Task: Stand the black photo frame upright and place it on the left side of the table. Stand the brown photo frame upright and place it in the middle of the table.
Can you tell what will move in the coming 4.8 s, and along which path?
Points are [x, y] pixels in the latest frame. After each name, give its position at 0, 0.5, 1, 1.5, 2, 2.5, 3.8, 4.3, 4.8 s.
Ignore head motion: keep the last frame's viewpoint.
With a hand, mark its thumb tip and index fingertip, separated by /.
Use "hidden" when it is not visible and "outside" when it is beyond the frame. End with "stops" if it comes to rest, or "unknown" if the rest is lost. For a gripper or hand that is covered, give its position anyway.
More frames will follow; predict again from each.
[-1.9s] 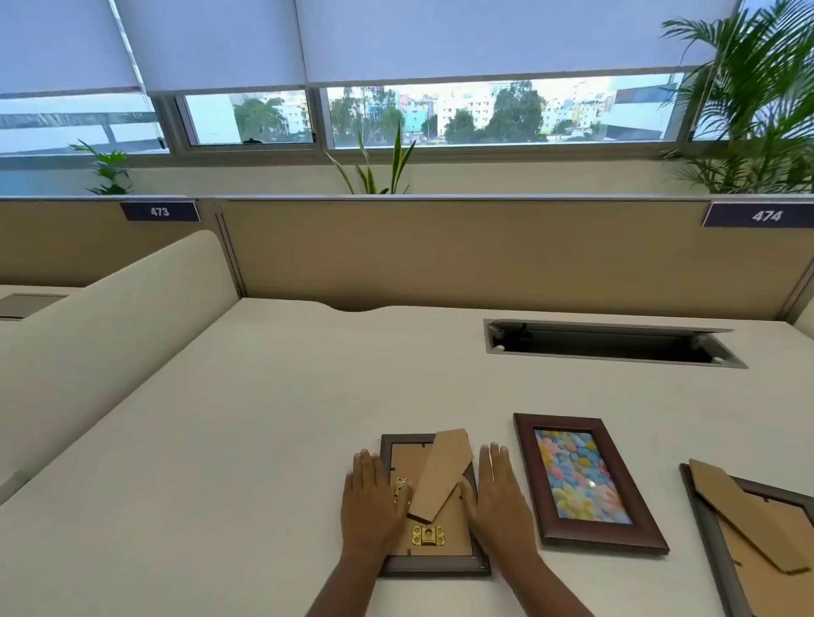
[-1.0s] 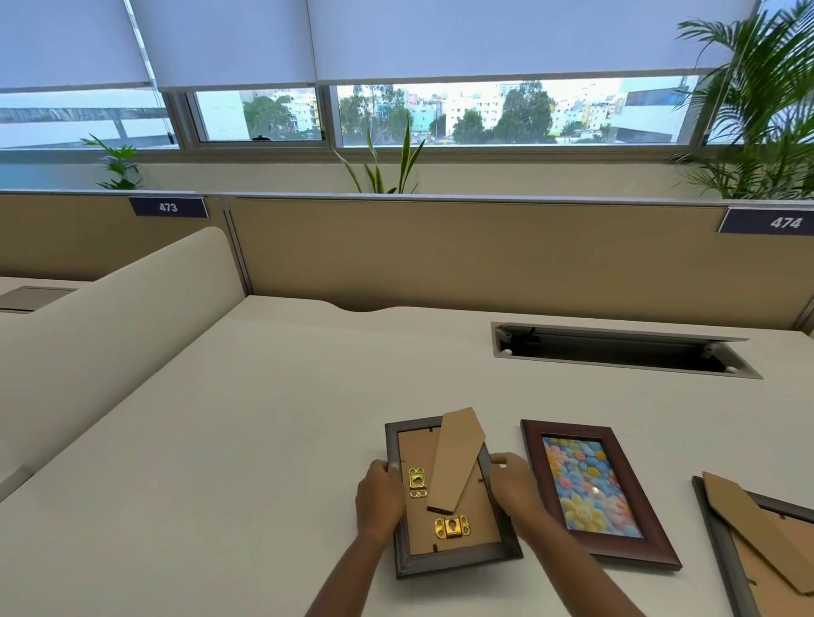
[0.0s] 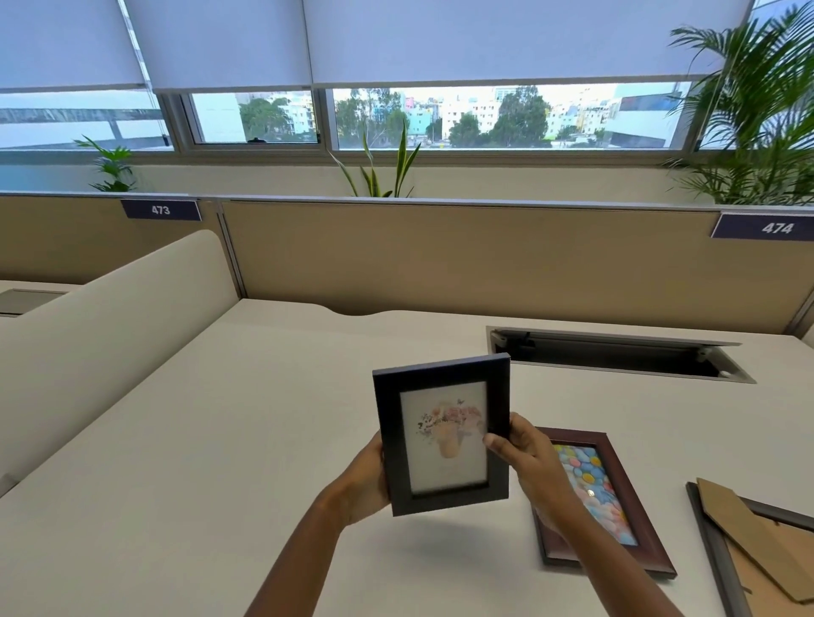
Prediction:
black photo frame with flower vase picture: [445, 436] [426, 435] [408, 450] stops
brown photo frame with colorful picture: [591, 496] [591, 496] [591, 496] [591, 496] [581, 494] [570, 498] [566, 451] [572, 458] [570, 459]
black photo frame with birthday picture: [773, 564] [773, 564] [773, 564] [773, 564] [773, 564] [773, 564] [773, 564] [773, 564] [797, 595]
left hand: [399, 425]/[431, 427] [362, 406]/[406, 413] [341, 419]/[365, 424] [335, 431]/[339, 424] [550, 509]/[547, 468] [534, 517]/[520, 496] [507, 475]/[507, 447] [516, 496]/[495, 452] [691, 589]/[675, 543]
right hand: [484, 436]/[479, 423] [460, 431]/[470, 412] [440, 448]/[446, 429] [446, 458]/[446, 442] [609, 489]/[622, 478] [592, 496]/[595, 510] [604, 456]/[603, 442] [613, 465]/[617, 444] [790, 546]/outside

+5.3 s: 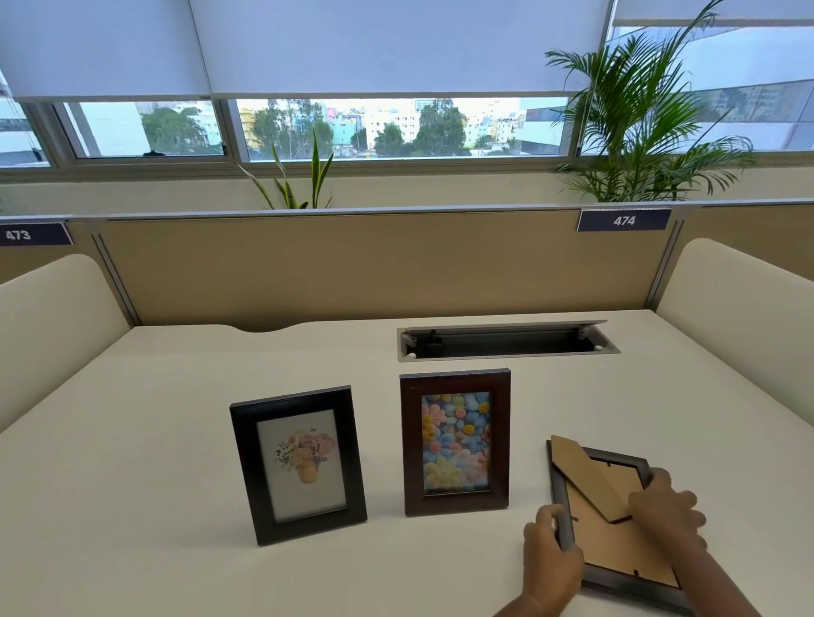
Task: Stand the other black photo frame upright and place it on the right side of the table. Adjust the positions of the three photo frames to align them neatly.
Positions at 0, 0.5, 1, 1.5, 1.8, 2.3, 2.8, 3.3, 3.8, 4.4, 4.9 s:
black photo frame with birthday picture: [617, 520] [613, 486] [632, 444] [625, 432] [615, 445] [594, 430] stops
left hand: [572, 546]/[566, 507] [568, 504]/[553, 473] [559, 442]/[583, 450] [528, 413]/[563, 433] [531, 408]/[559, 420] [535, 443]/[531, 441] [543, 447]/[546, 448] [541, 448]/[540, 431] [400, 342]/[405, 318] [259, 432]/[222, 405] [260, 506]/[256, 488]
right hand: [646, 507]/[653, 480] [672, 482]/[638, 472] [648, 452]/[645, 435] [661, 434]/[652, 414] [655, 435]/[647, 415] [627, 416]/[621, 402] [629, 409]/[623, 399] [669, 385]/[667, 368] [477, 353]/[471, 331] [343, 448]/[362, 404] [354, 497]/[356, 474]

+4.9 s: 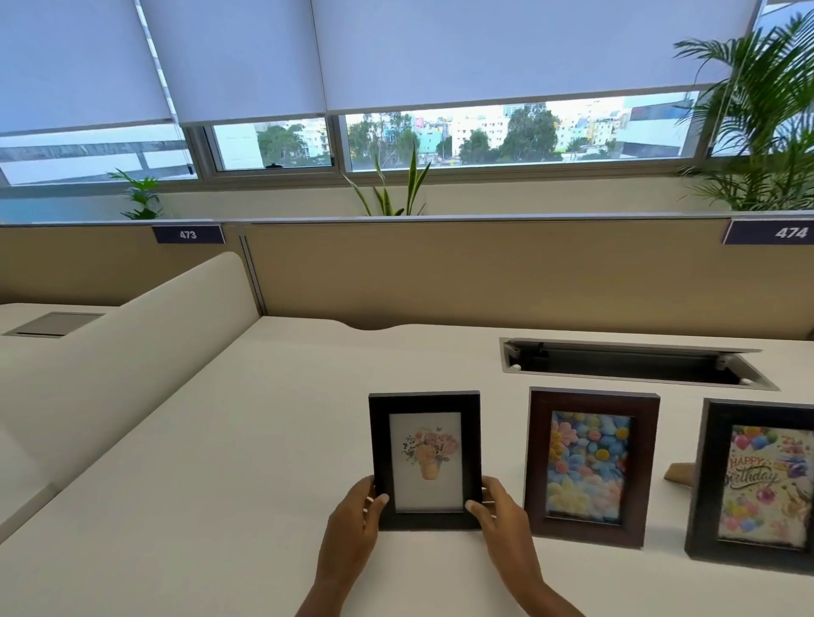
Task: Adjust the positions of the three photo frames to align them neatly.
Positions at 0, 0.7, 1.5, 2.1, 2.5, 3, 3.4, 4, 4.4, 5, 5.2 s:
black photo frame with flower vase picture: [426, 462] [364, 370] [314, 376] [307, 375] stops
brown photo frame with colorful picture: [588, 467] [588, 467] [588, 467] [588, 467] [588, 467] [588, 467] [588, 467] [582, 466] [580, 467] [442, 382] [415, 363]
left hand: [381, 495]/[376, 476] [327, 397]/[325, 397] [279, 409]/[277, 404] [275, 409]/[269, 402] [281, 420]/[264, 409] [360, 385]/[343, 365] [480, 362]/[478, 345] [540, 455]/[532, 436] [526, 474]/[524, 465] [400, 400]/[399, 392] [387, 394]/[377, 377]
right hand: [470, 503]/[471, 480] [405, 400]/[407, 388] [360, 402]/[357, 389] [356, 403]/[354, 396] [353, 413]/[362, 399] [394, 396]/[397, 381] [534, 325]/[529, 312] [645, 429]/[663, 406] [613, 503]/[629, 488] [475, 397]/[478, 390] [448, 377]/[451, 368]

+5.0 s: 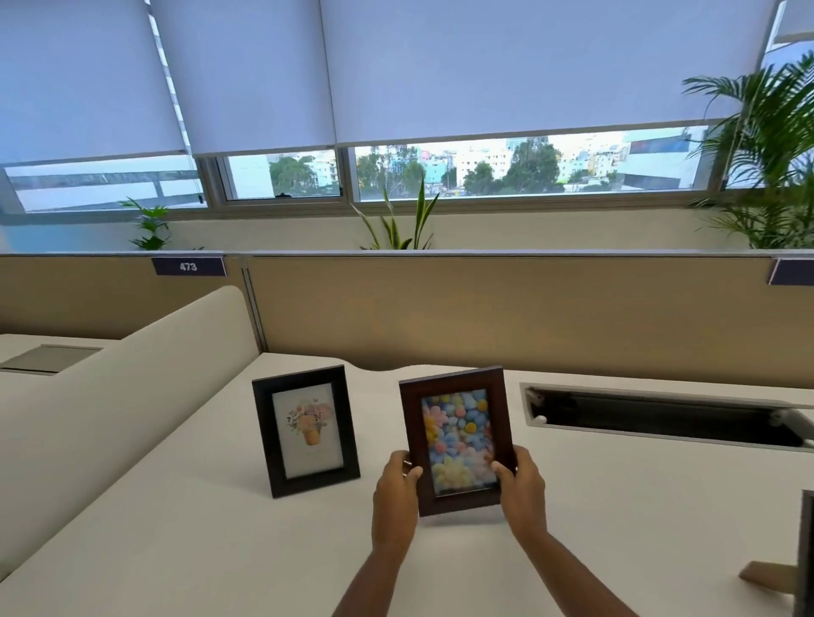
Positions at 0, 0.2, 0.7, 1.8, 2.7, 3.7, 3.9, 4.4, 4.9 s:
brown photo frame with colorful picture: [459, 441] [430, 419] [419, 414] [410, 412] stops
black photo frame with birthday picture: [806, 560] [806, 560] [806, 560] [806, 560] [806, 560] [806, 560] [806, 560] [806, 560] outside
left hand: [412, 464]/[411, 454] [396, 456]/[386, 434] [387, 442]/[372, 422] [393, 457]/[365, 438] [404, 473]/[366, 450] [442, 496]/[401, 481] [492, 484]/[457, 461] [712, 529]/[702, 506] outside/[783, 604]
right hand: [499, 463]/[502, 452] [466, 435]/[469, 424] [446, 433]/[453, 424] [443, 449]/[452, 432] [440, 463]/[453, 435] [466, 490]/[490, 461] [510, 469]/[520, 443] [773, 446]/[754, 426] outside

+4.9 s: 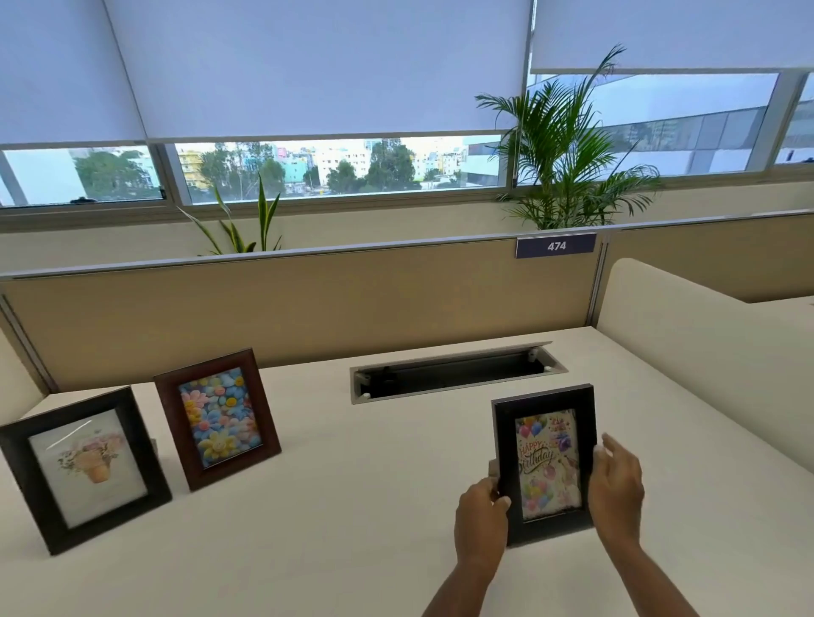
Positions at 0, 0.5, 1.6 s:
black photo frame with birthday picture: [548, 464] [515, 452] [344, 393]
left hand: [502, 494]/[501, 484] [464, 503]/[467, 499] [318, 436]/[296, 424]
right hand: [602, 449]/[603, 437] [553, 477]/[556, 467] [368, 406]/[375, 400]

